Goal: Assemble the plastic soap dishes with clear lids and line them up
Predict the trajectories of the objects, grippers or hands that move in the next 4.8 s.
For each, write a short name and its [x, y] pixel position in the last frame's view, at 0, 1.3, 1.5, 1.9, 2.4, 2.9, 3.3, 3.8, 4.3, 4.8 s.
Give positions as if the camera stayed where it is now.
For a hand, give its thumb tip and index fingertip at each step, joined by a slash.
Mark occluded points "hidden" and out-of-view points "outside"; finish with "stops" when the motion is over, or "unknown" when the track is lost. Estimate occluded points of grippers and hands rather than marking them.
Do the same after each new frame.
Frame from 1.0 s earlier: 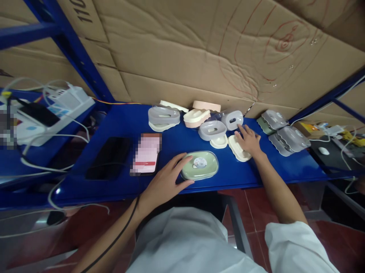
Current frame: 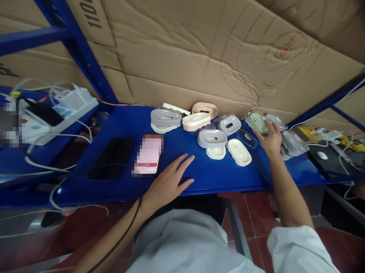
cream soap dish base: [239, 152] [222, 177] [208, 180] [194, 163] hidden hidden hidden hidden hidden hidden
grey slotted soap dish tray: [212, 138] [212, 138] [212, 138] [213, 146] [195, 160] [194, 161] [195, 162] [195, 164] [196, 165] [209, 154]
clear lid with sticker: hidden hidden hidden hidden [208, 132] [206, 134] [206, 138] [194, 161] [196, 161] [210, 152]
left hand: [191, 178]/[194, 157] [193, 187]/[204, 171] [195, 187]/[201, 177] [189, 174]/[189, 160] [189, 174]/[192, 161] [189, 174]/[191, 165] [188, 174]/[190, 163] [190, 175]/[187, 151] [189, 174]/[190, 153] [189, 171]/[185, 149]
right hand: [254, 129]/[266, 121] [223, 191]/[216, 180] [215, 169]/[211, 155] [218, 160]/[212, 152] [206, 175]/[196, 168] [210, 138]/[205, 131] [207, 145]/[205, 133] [202, 176]/[196, 161] [203, 177]/[201, 159] [216, 168]/[224, 151]

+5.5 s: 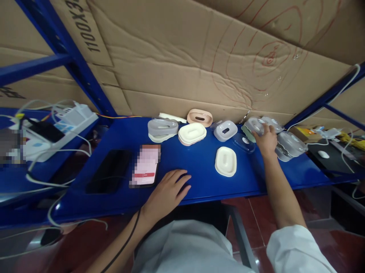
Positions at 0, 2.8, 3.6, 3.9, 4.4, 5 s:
cream soap dish base: [226, 162] [192, 168] [191, 171] [191, 171] [191, 171] [193, 174]
grey slotted soap dish tray: [225, 130] [225, 130] [225, 130] [225, 130] [228, 131] [211, 159]

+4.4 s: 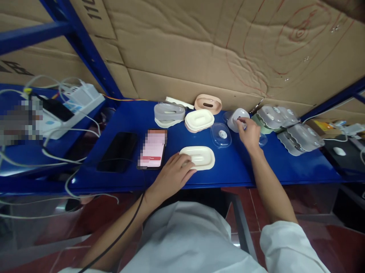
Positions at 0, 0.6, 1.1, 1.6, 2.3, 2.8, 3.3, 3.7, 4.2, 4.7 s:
cream soap dish base: [197, 158] [199, 161] [199, 167] hidden hidden hidden hidden hidden hidden hidden
grey slotted soap dish tray: [238, 120] [218, 147] [200, 155] [200, 158] [199, 155] [198, 155] [199, 158] [197, 157] [198, 160] [198, 163]
clear lid with sticker: [221, 135] [221, 135] [221, 135] [221, 135] [221, 135] [221, 135] [220, 134] [219, 140] [199, 157] [198, 161]
left hand: [195, 169]/[195, 168] [194, 171]/[195, 157] [194, 171]/[197, 161] [195, 172]/[198, 162] [192, 167]/[196, 159] [192, 167]/[197, 161] [194, 169]/[194, 163] [193, 168]/[194, 154] [194, 169]/[189, 145] [194, 170]/[193, 148]
right hand: [237, 122]/[237, 120] [232, 156]/[229, 152] [212, 170]/[201, 162] [215, 173]/[205, 164] [208, 169]/[199, 160] [212, 165]/[205, 157] [214, 140]/[222, 128] [223, 152]/[223, 136] [210, 170]/[203, 156] [208, 175]/[202, 159]

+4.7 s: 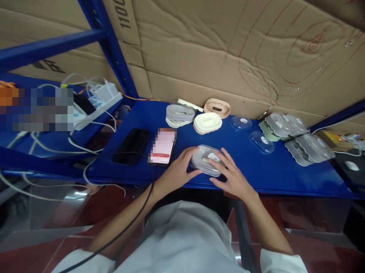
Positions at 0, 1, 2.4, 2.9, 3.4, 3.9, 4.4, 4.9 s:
grey slotted soap dish tray: [207, 162] [290, 157] [248, 161] [283, 154] stops
clear lid with sticker: [208, 159] [291, 155] [249, 159] [284, 151] stops
clear lid with sticker: [262, 143] [262, 143] [262, 143] [262, 143] [213, 145] [206, 147] [203, 156] [205, 155]
peach slotted soap dish tray: [217, 108] [217, 108] [217, 108] [217, 108] [217, 108] [216, 108] [229, 133] [235, 146]
left hand: [200, 169]/[201, 148] [200, 170]/[203, 161] [201, 172]/[208, 159] [201, 172]/[205, 164] [201, 172]/[207, 160] [202, 172]/[203, 161] [202, 171]/[201, 158] [198, 165]/[201, 154]
right hand: [213, 176]/[209, 160] [282, 161]/[295, 155] [251, 174]/[255, 160] [264, 156]/[279, 143] [220, 145]/[216, 135] [221, 110]/[225, 100] [230, 138]/[235, 125] [235, 161]/[232, 149]

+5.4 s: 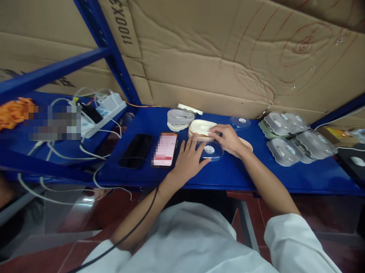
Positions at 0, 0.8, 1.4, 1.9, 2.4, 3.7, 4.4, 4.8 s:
clear lid with sticker: [209, 150] [209, 150] [209, 150] [209, 150] [209, 143] [216, 120] stops
peach slotted soap dish tray: [240, 146] [238, 143] [209, 166] [207, 164] [208, 165] [209, 165] [204, 157] [204, 157]
cream soap dish base: [203, 128] [207, 166] hidden hidden hidden hidden hidden hidden
left hand: [209, 158]/[205, 142] [202, 178]/[205, 167] [201, 180]/[206, 159] [200, 178]/[202, 162] [200, 178]/[203, 162] [200, 178]/[203, 164] [191, 172]/[198, 161] [194, 174]/[197, 163]
right hand: [209, 132]/[208, 133] [236, 155]/[234, 146] [216, 181]/[204, 172] [214, 181]/[204, 173] [216, 139]/[211, 133] [218, 141]/[215, 139] [224, 138]/[220, 131] [223, 140]/[218, 134]

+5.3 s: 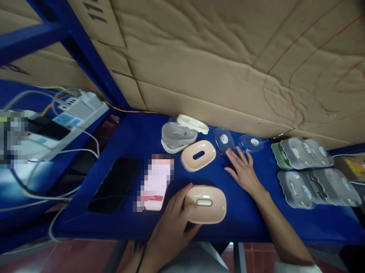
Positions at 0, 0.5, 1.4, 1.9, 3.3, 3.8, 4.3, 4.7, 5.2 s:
clear lid with sticker: [224, 141] [231, 157] [209, 197] [209, 197] [266, 166] [271, 161] stops
clear lid with sticker: [251, 143] [251, 143] [251, 143] [251, 143] [251, 143] [223, 173] [233, 164] [245, 161] [245, 161]
peach slotted soap dish tray: [204, 203] [206, 200] [209, 199] [208, 200] [266, 168] [270, 163] stops
peach slotted soap dish tray: [198, 155] [198, 155] [198, 155] [198, 155] [198, 155] [195, 158] [200, 169] [204, 194] [211, 201]
cream soap dish base: [193, 124] [193, 124] [193, 124] [193, 124] [193, 124] [193, 124] [193, 124] [193, 125] [214, 166]
left hand: [193, 219]/[196, 207] [196, 214]/[194, 186] [199, 214]/[200, 189] [200, 213]/[199, 186] [205, 195]/[211, 181] [198, 187]/[199, 169] [197, 188]/[202, 175] [197, 207]/[203, 202] [201, 217]/[205, 213]
right hand: [226, 168]/[226, 152] [238, 168]/[237, 158] [218, 215]/[208, 210] [218, 217]/[206, 210] [249, 184]/[249, 168] [227, 186]/[225, 169] [234, 175]/[228, 162] [202, 137]/[199, 127] [230, 191]/[222, 186]

